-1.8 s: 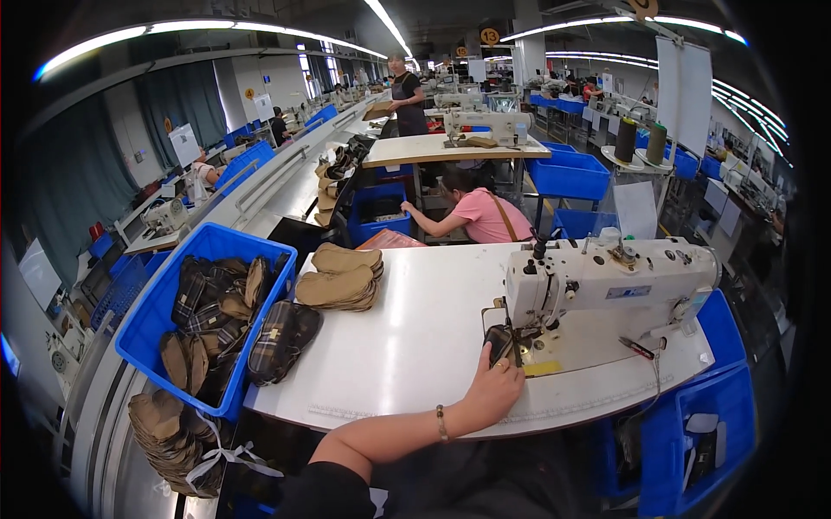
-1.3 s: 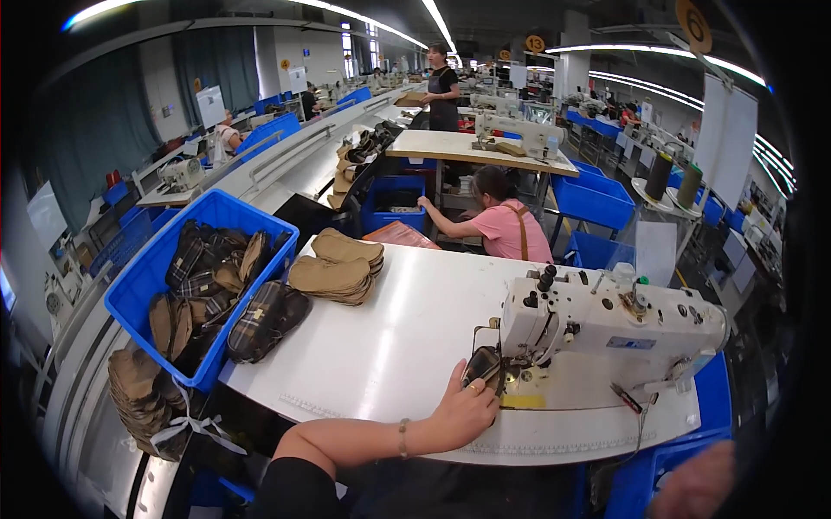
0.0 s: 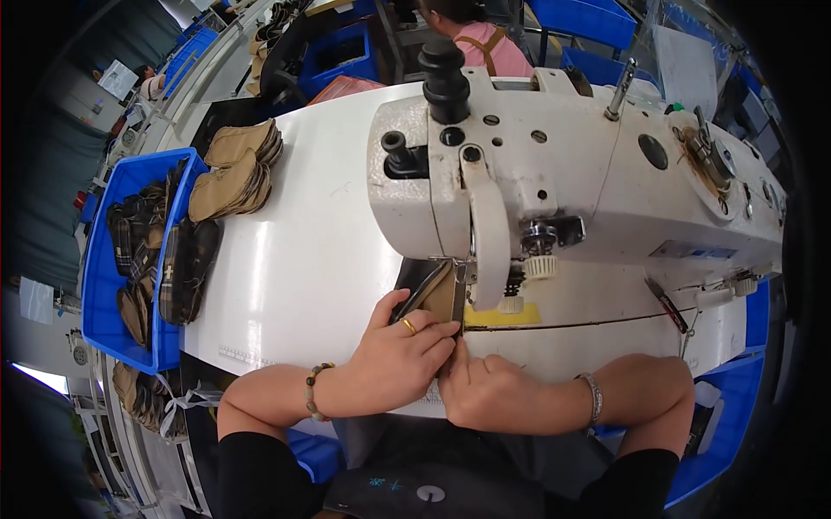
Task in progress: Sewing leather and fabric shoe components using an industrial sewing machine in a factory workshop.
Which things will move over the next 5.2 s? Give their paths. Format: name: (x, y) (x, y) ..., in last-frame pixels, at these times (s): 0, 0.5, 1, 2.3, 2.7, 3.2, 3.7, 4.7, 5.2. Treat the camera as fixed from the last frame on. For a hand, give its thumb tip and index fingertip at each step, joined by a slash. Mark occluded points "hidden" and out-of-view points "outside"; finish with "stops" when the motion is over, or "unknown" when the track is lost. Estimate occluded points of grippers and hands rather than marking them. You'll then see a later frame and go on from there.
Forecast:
dark plaid shoe piece with tan lining: (431, 296) (433, 292) (431, 270) (411, 225) (418, 237) (411, 216) (420, 214) (417, 257) (432, 268)
left hand: (433, 359)/(449, 341) (442, 357)/(452, 341) (452, 323)/(457, 306) (453, 292)/(458, 283) (437, 302)/(451, 282) (434, 296)/(435, 288) (443, 306)/(454, 284) (438, 311)/(447, 300) (444, 314)/(453, 301)
right hand: (465, 377)/(469, 363) (467, 385)/(470, 373) (473, 347)/(469, 331) (472, 319)/(466, 299) (473, 317)/(470, 301) (469, 299)/(472, 292) (481, 299)/(470, 286) (480, 323)/(469, 300) (479, 332)/(477, 324)

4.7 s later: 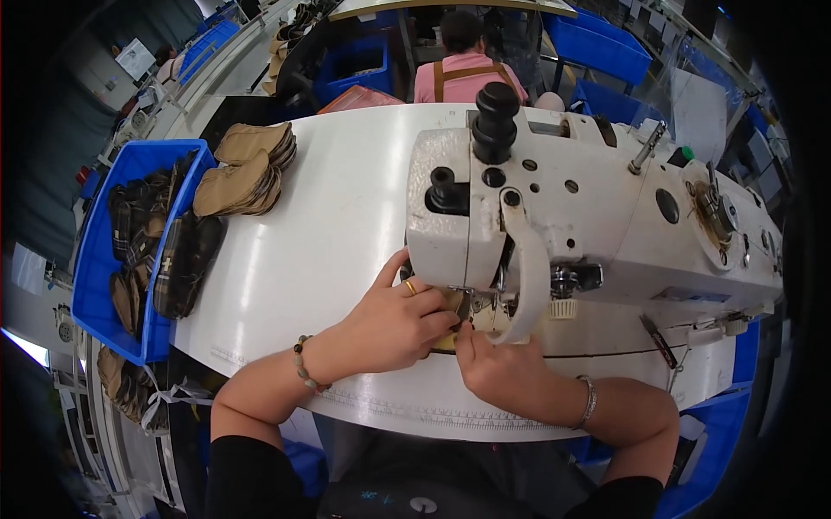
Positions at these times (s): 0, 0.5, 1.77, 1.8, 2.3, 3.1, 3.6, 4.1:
dark plaid shoe piece with tan lining: (422, 279) (436, 292) (404, 242) (403, 242) (399, 246) (404, 245) (420, 244) (424, 225)
left hand: (437, 334)/(448, 324) (443, 337)/(453, 325) (438, 320)/(460, 306) (438, 321)/(459, 306) (444, 320)/(460, 300) (432, 312)/(446, 298) (463, 299)/(469, 285) (486, 287)/(482, 276)
right hand: (477, 349)/(469, 326) (475, 357)/(474, 349) (484, 336)/(474, 314) (482, 336)/(472, 314) (484, 330)/(477, 317) (490, 328)/(478, 308) (506, 314)/(494, 289) (503, 298)/(498, 282)

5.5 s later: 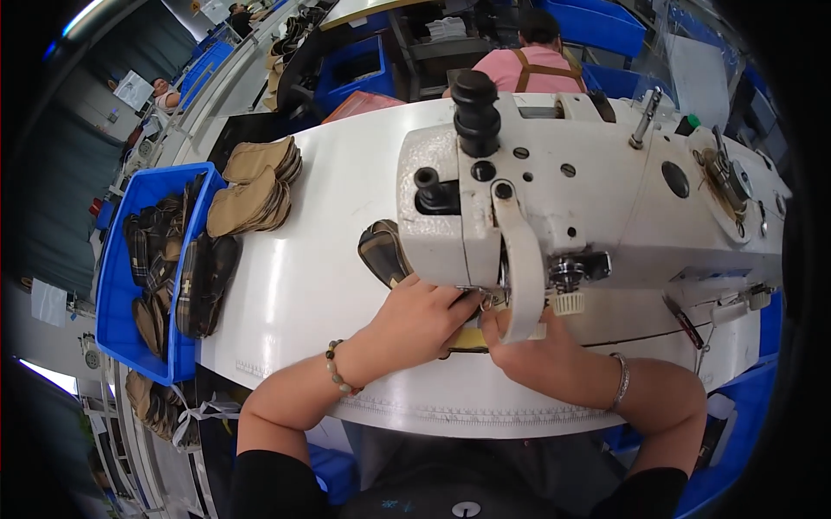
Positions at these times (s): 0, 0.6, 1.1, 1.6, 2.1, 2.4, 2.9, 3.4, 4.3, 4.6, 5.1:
dark plaid shoe piece with tan lining: (388, 258) (377, 257) (386, 251) (404, 258) (404, 259) (407, 258) (396, 268) (386, 267) (435, 280) (389, 268) (397, 266)
left hand: (452, 331)/(476, 300) (450, 320)/(465, 298) (450, 318)/(466, 296) (460, 317)/(473, 298) (460, 313)/(474, 292) (460, 313)/(474, 291) (457, 306)/(474, 286) (463, 301)/(459, 283) (439, 264)/(427, 261) (459, 300)/(451, 283) (455, 299)/(466, 281)
right hand: (502, 339)/(489, 321) (505, 337)/(490, 320) (490, 315)/(490, 313) (496, 306)/(497, 304) (509, 308)/(500, 286) (513, 300)/(501, 280) (492, 315)/(490, 285) (492, 293)/(494, 282) (497, 304)/(487, 284) (498, 298)/(496, 290) (494, 299)/(503, 302)

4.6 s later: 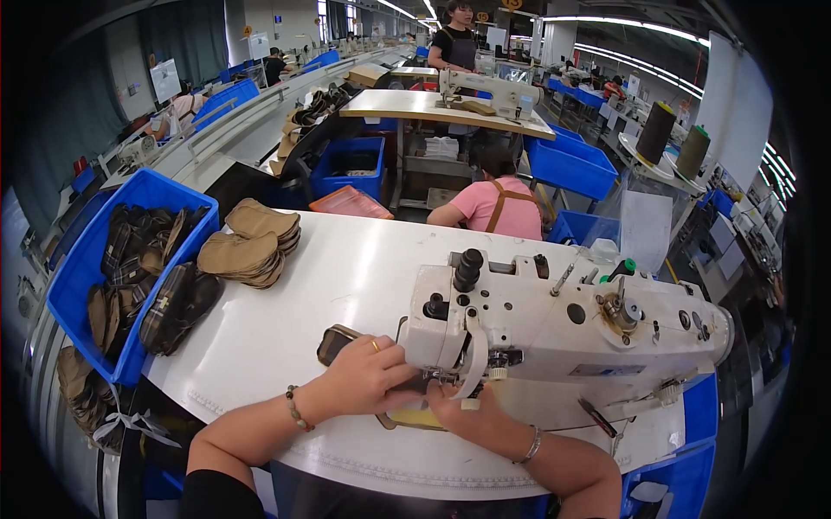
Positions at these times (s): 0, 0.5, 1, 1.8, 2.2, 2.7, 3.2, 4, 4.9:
dark plaid shoe piece with tan lining: (357, 350) (363, 350) (364, 349) (359, 354) (359, 355) (356, 357) (350, 395) (347, 445) (638, 513)
left hand: (410, 387)/(408, 372) (406, 386)/(418, 373) (408, 388)/(420, 374) (399, 396)/(417, 381) (402, 393)/(417, 376) (399, 384)/(406, 371) (397, 415)/(403, 399) (421, 412)/(428, 422) (408, 409)/(419, 407)
right hand: (440, 391)/(440, 385) (437, 392)/(444, 394) (438, 390)/(438, 389) (433, 432)/(426, 412) (430, 432)/(425, 413) (432, 429)/(426, 411) (428, 431)/(424, 415) (388, 456)/(370, 443) outside

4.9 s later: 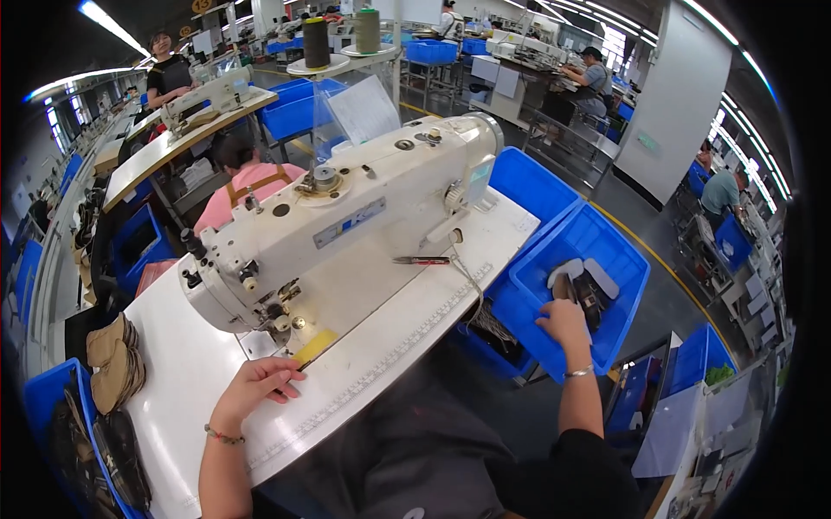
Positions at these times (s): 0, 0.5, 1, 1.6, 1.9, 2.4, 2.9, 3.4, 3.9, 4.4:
tan oval fabric piece: (112, 376) (112, 376) (112, 376) (108, 379) (251, 373) (246, 375) (244, 398) (238, 393) stops
dark plaid shoe upper: (119, 457) (119, 457) (119, 457) (119, 457) (119, 457) (119, 457) (119, 457) (119, 457) (114, 457) (313, 447)
left hand: (286, 371)/(296, 364) (302, 364)/(314, 356) (160, 332)/(165, 332) (119, 342)/(119, 351) (263, 378)/(255, 365) (269, 413)/(228, 383) (199, 435)/(173, 417) (116, 478)/(116, 480) (103, 483)/(104, 486) (287, 453)/(290, 455)
right hand: (543, 319)/(548, 315) (345, 392)/(361, 375) (321, 413)/(327, 392) (316, 413)/(325, 394) (295, 391)/(295, 384) (306, 387)/(271, 367) (307, 404)/(275, 378) (298, 408)/(269, 380) (292, 408)/(266, 391) (296, 416)/(291, 417)

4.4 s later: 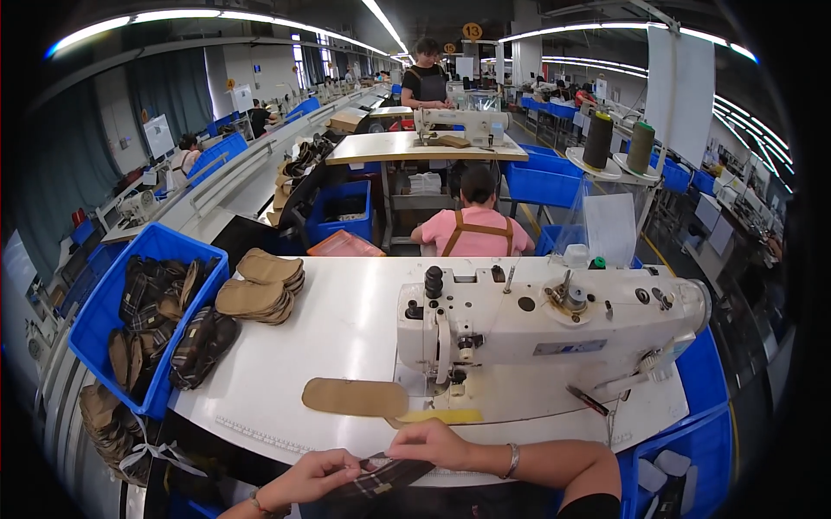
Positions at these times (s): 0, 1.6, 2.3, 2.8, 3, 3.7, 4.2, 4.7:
dark plaid shoe upper: (377, 477) (384, 493) (372, 486) (365, 486) (368, 495) (407, 505) (392, 505) (388, 503)
left hand: (354, 467)/(354, 470) (392, 489)/(392, 478) (390, 499)/(390, 489) (393, 502)/(389, 485) (391, 504)/(388, 486) (384, 472)/(398, 471) (368, 471)/(383, 477) (372, 474)/(383, 480)
right hand: (392, 450)/(385, 446) (386, 475)/(393, 478) (369, 476)/(378, 481) (368, 480)/(378, 485) (372, 484)/(382, 491) (386, 460)/(382, 472) (387, 486)/(399, 489) (389, 490)/(406, 489)

